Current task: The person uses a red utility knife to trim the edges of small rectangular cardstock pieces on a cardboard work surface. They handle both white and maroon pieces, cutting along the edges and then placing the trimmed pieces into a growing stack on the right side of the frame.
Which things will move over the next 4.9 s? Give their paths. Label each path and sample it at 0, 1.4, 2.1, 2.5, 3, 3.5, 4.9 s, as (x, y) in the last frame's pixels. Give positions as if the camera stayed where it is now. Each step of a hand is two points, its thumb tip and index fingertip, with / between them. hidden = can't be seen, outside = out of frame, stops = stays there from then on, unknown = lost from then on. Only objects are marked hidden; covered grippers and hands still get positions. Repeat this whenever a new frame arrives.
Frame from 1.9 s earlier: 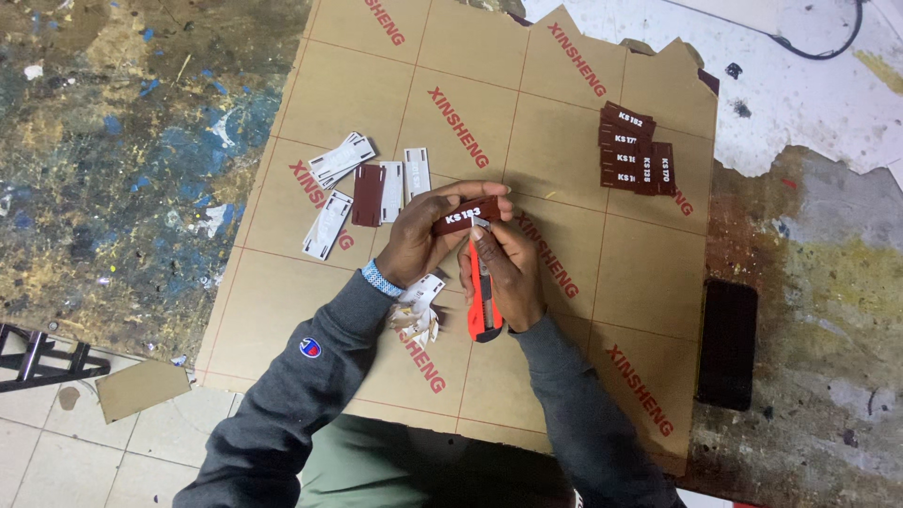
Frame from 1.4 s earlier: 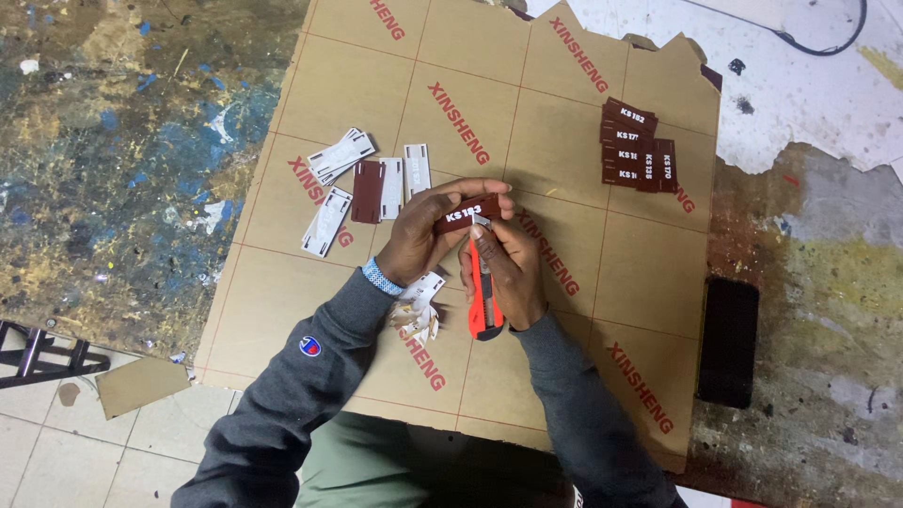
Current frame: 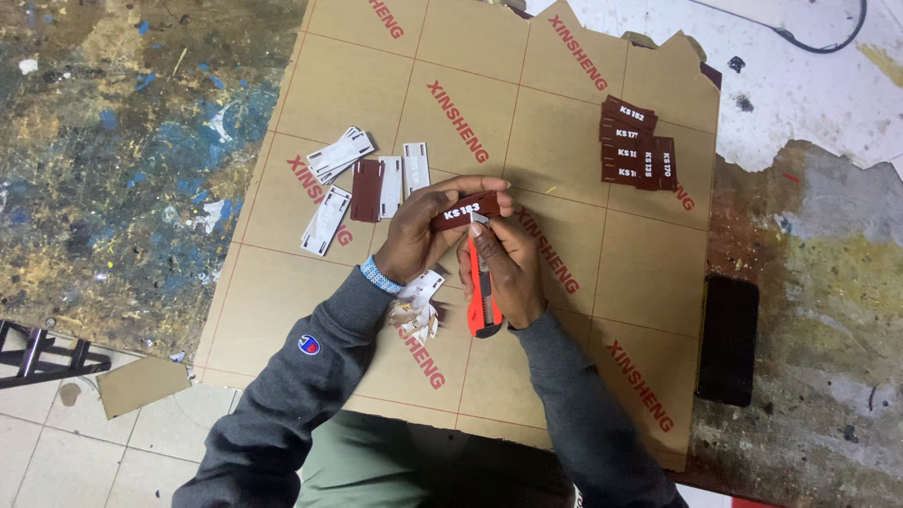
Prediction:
red utility knife: (483, 279) (482, 279) (483, 279) (482, 280) (502, 266) (508, 265) (509, 265)
right hand: (472, 227)/(461, 252) (474, 225)/(461, 252) (475, 225)/(464, 256) (475, 223)/(463, 256) (480, 230)/(486, 236) (490, 230)/(492, 220) (494, 230)/(496, 227)

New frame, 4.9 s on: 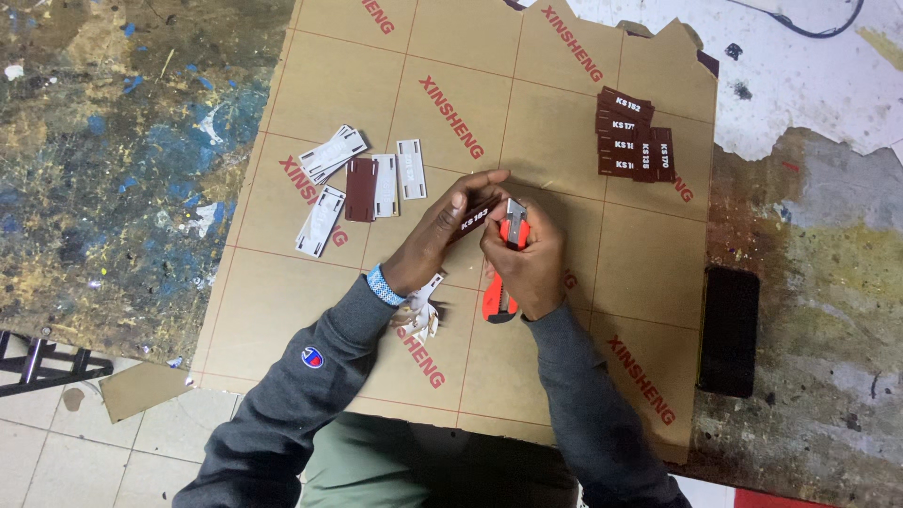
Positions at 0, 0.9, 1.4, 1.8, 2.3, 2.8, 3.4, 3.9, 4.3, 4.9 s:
maroon KS 183 tag: (474, 219) (469, 214) (469, 214) (469, 215) (469, 214) (455, 199) (467, 212) (472, 215) stops
red utility knife: (506, 262) (508, 262) (508, 262) (508, 261) (508, 261) (505, 271) (485, 286) stops
left hand: (460, 197)/(501, 171) (453, 179)/(494, 165) (453, 180)/(495, 164) (454, 181)/(494, 167) (453, 181)/(495, 167) (427, 162)/(478, 145) (460, 192)/(496, 169) (466, 198)/(502, 176) (467, 205)/(508, 183) (467, 202)/(506, 183)
right hand: (490, 227)/(492, 224) (479, 215)/(497, 221) (478, 215)/(496, 219) (477, 213)/(495, 220) (480, 213)/(495, 218) (485, 219)/(481, 239) (481, 223)/(460, 241) (481, 227)/(463, 246) stops

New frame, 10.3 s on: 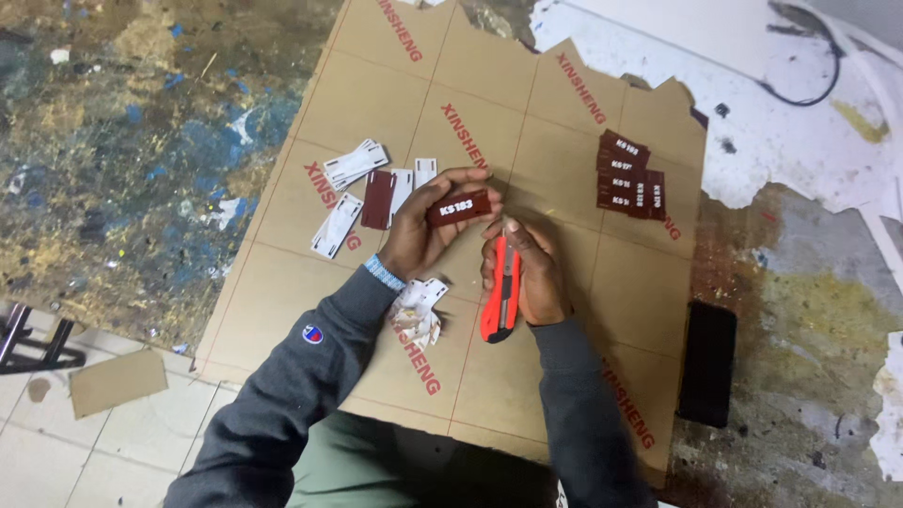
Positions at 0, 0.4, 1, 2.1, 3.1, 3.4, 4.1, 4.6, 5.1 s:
maroon KS 183 tag: (459, 207) (459, 207) (466, 215) (472, 222) stops
red utility knife: (502, 284) (504, 291) (484, 289) stops
left hand: (447, 184)/(487, 173) (449, 188)/(488, 172) (461, 203)/(499, 182) (465, 214)/(507, 194) (466, 209)/(506, 190) (467, 213)/(509, 189) (468, 216)/(512, 197) stops
right hand: (507, 222)/(487, 235) (496, 246)/(484, 235) (472, 238)/(459, 241) (469, 240)/(459, 250) (475, 235)/(464, 246) (485, 231)/(470, 240) stops

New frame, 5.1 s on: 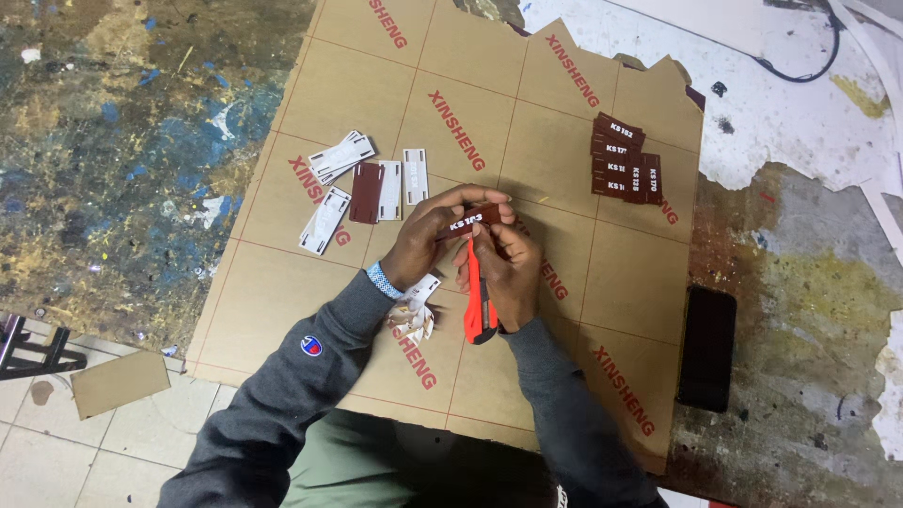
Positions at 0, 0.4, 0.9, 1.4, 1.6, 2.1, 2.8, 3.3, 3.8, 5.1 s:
maroon KS 183 tag: (468, 222) (469, 222) (468, 222) (469, 222) (469, 223) (468, 222) (467, 221) (469, 224) (468, 220) (451, 203)
red utility knife: (478, 285) (478, 285) (478, 286) (478, 286) (478, 287) (477, 286) (477, 287) (477, 287) (477, 285) (499, 282)
left hand: (464, 212)/(506, 195) (463, 211)/(505, 194) (464, 211)/(505, 195) (465, 210)/(504, 195) (466, 214)/(503, 195) (464, 210)/(503, 194) (464, 211)/(504, 195) (465, 210)/(504, 193) (465, 209)/(506, 192) (437, 185)/(480, 164)
right hand: (477, 228)/(464, 240) (478, 228)/(465, 240) (478, 229)/(464, 240) (476, 231)/(465, 242) (478, 228)/(465, 242) (478, 225)/(463, 250) (478, 227)/(466, 245) (479, 229)/(468, 250) (477, 228)/(465, 247) (510, 211)/(496, 246)

